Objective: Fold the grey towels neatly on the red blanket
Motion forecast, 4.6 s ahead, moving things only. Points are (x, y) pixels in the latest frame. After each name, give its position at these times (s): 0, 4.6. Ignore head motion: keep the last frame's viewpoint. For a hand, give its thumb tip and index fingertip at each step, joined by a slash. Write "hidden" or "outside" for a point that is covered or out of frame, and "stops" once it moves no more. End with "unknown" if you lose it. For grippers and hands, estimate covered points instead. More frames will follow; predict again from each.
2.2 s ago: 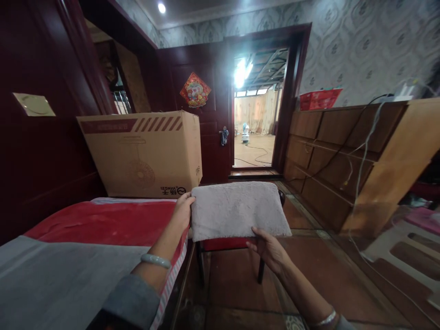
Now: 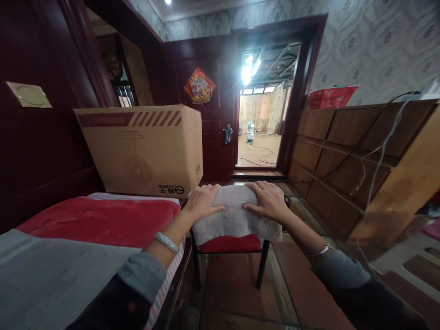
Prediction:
right hand: (243, 202)/(245, 186) (107, 315)/(120, 297)

